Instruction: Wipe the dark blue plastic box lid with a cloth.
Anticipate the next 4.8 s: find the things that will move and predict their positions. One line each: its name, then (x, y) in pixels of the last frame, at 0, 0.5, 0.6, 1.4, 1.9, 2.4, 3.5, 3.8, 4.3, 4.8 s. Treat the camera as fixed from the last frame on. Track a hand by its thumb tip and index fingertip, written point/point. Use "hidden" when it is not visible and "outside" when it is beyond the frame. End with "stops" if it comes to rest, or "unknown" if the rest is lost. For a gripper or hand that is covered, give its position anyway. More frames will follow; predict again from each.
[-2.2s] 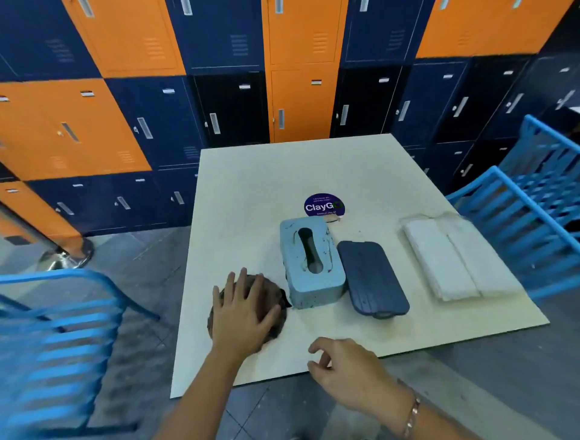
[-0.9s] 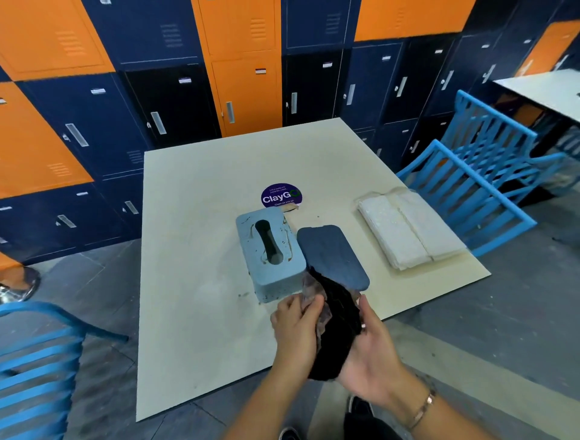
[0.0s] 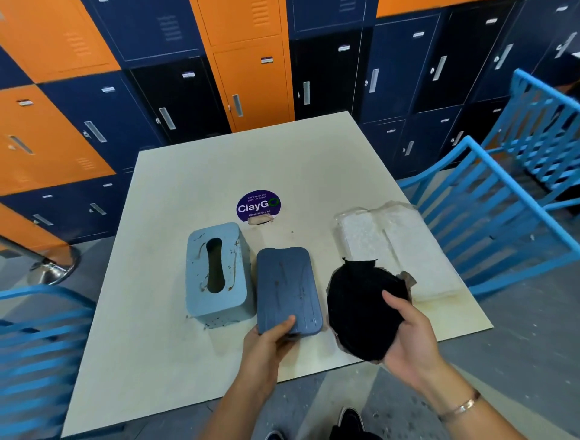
black and grey cloth: (365, 308) (355, 301) (354, 296) (324, 271) (274, 241) (264, 259) (259, 312) (249, 321) (296, 293) (268, 298)
dark blue ribbed plastic lid: (287, 290) (292, 293) (290, 293) (238, 262) (201, 269) (183, 287) (169, 319) (170, 322) (168, 299) (199, 297)
left hand: (297, 324)/(287, 316) (304, 330)/(296, 311) (300, 331)/(294, 310) (226, 330)/(239, 273) (188, 341)/(203, 282) (163, 357)/(183, 301) (144, 386)/(178, 330) (142, 389)/(179, 330) (127, 373)/(166, 311) (170, 363)/(202, 308)
right hand: (379, 296)/(354, 293) (390, 269)/(346, 274) (378, 269)/(344, 273) (339, 253)/(332, 222) (275, 231)/(260, 217) (258, 260)/(253, 230) (259, 304)/(243, 290) (253, 318)/(229, 304) (310, 274)/(294, 268) (275, 308)/(260, 282)

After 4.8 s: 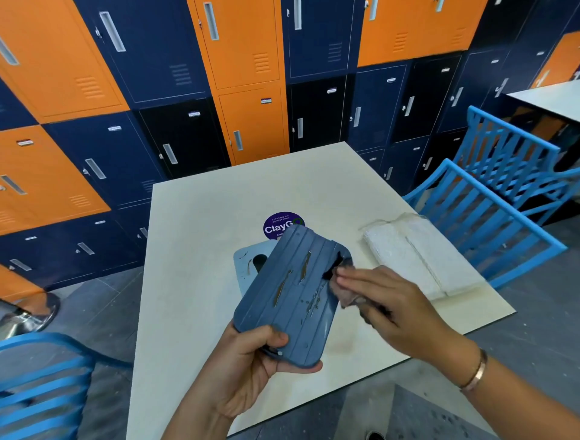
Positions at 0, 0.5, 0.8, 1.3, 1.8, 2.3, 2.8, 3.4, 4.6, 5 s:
black and grey cloth: (349, 292) (367, 293) (388, 260) (382, 257) (407, 262) (376, 269) (381, 276) (334, 336) (331, 329) (342, 292)
dark blue ribbed plastic lid: (294, 294) (319, 285) (329, 269) (338, 268) (330, 272) (320, 281) (321, 286) (308, 283) stops
left hand: (291, 350)/(299, 303) (317, 343)/(320, 292) (331, 327)/(331, 279) (337, 325)/(334, 278) (329, 332)/(330, 284) (320, 342)/(320, 292) (319, 350)/(323, 301) (307, 342)/(310, 297) (309, 348)/(312, 298) (310, 340)/(312, 291)
right hand: (358, 300)/(339, 279) (384, 288)/(361, 267) (392, 275)/(371, 254) (398, 275)/(376, 253) (412, 253)/(396, 229) (385, 291)/(367, 264) (384, 290)/(367, 260) (358, 339)/(332, 309) (359, 326)/(320, 303) (363, 317)/(326, 292)

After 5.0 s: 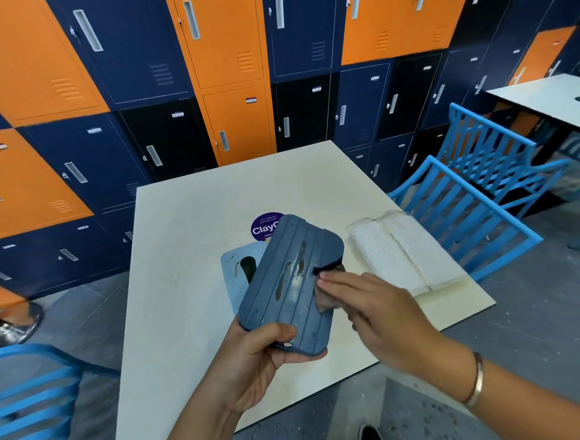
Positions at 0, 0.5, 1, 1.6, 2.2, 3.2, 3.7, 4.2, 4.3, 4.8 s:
black and grey cloth: (327, 292) (332, 269) (338, 247) (300, 300) (312, 278) (300, 331) (299, 353) (287, 294) (272, 301) (242, 348)
dark blue ribbed plastic lid: (293, 282) (295, 263) (293, 250) (258, 259) (232, 285) (230, 275) (238, 292) (241, 238) (228, 239) (179, 261)
left hand: (296, 341)/(297, 293) (300, 312)/(299, 271) (296, 300)/(294, 257) (252, 318)/(265, 267) (224, 351)/(240, 294) (265, 323)/(260, 287) (204, 314)/(265, 293) (212, 261)/(236, 238) (200, 262)/(222, 237) (172, 286)/(177, 250)
right hand: (348, 316)/(311, 293) (351, 293)/(314, 274) (356, 266)/(323, 243) (327, 288)/(287, 275) (325, 274)/(280, 265) (308, 335)/(266, 306) (314, 357)/(271, 329) (302, 317)/(263, 281) (291, 324)/(251, 288) (260, 342)/(217, 311)

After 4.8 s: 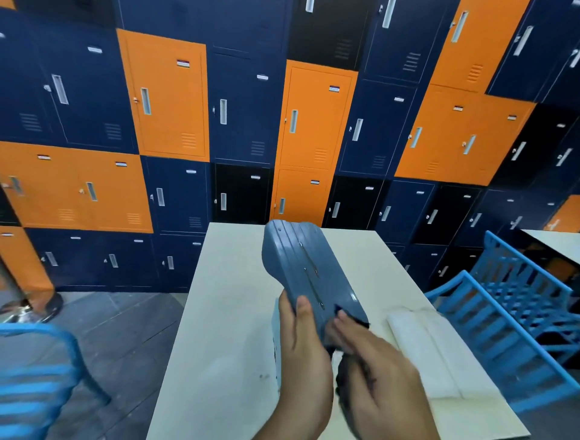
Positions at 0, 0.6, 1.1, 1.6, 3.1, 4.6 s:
black and grey cloth: (341, 354) (325, 341) (335, 347) (347, 332) (359, 351) (382, 329)
dark blue ribbed plastic lid: (311, 279) (309, 277) (305, 277) (316, 278) (317, 288) (318, 293)
left hand: (302, 294)/(310, 273) (301, 293)/(313, 274) (299, 295)/(308, 273) (315, 290)/(317, 276) (306, 300)/(320, 283) (282, 294)/(305, 286)
right hand: (352, 355)/(329, 321) (341, 352)/(315, 311) (341, 334)/(320, 304) (356, 328)/(335, 307) (341, 325)/(330, 314) (379, 308)/(368, 295)

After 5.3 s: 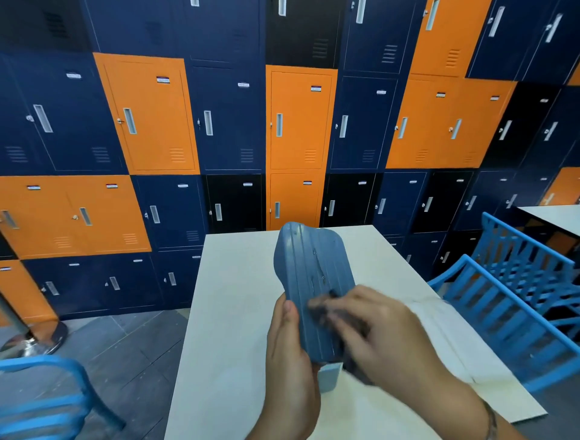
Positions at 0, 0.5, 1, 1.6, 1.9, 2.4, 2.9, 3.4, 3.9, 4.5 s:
black and grey cloth: (343, 327) (333, 297) (327, 306) (331, 314) (326, 314) (341, 256) (307, 317) (305, 303) (319, 236) (304, 298)
dark blue ribbed plastic lid: (317, 286) (318, 292) (325, 277) (325, 283) (326, 281) (342, 304) (308, 263) (306, 255) (328, 289) (311, 267)
left hand: (292, 299)/(318, 285) (295, 302)/(322, 290) (310, 302)/(332, 290) (312, 302)/(335, 302) (309, 309)/(332, 304) (317, 297)/(336, 301) (281, 277)/(300, 295) (288, 277)/(308, 300) (305, 283)/(322, 310) (288, 288)/(307, 306)
right hand: (333, 319)/(317, 305) (326, 293)/(315, 289) (330, 282)/(321, 275) (330, 289)/(323, 285) (319, 301)/(313, 299) (335, 251)/(330, 253) (301, 305)/(295, 306) (311, 269)/(305, 268) (321, 224)/(318, 229) (306, 285)/(295, 281)

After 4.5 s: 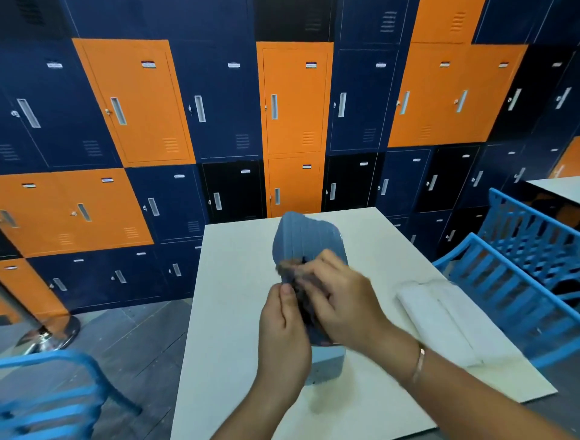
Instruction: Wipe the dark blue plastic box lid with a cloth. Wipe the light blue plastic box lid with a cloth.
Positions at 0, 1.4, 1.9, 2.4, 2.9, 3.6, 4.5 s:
black and grey cloth: (302, 292) (457, 353) (376, 335) (408, 360) (416, 331) (500, 364) (432, 358)
dark blue ribbed plastic lid: (308, 259) (361, 319) (380, 320) (396, 325) (392, 340) (378, 328) (376, 324)
left hand: (285, 282)/(306, 300) (340, 323)/(342, 312) (367, 334)/(365, 317) (369, 338)/(374, 321) (366, 337)/(370, 321) (382, 341)/(358, 329) (364, 348)/(301, 335)
right hand: (303, 278)/(291, 275) (436, 316)/(423, 332) (375, 329)/(365, 332) (410, 357)/(418, 367) (431, 333)/(417, 341) (509, 346)/(462, 345) (421, 340)/(411, 337)

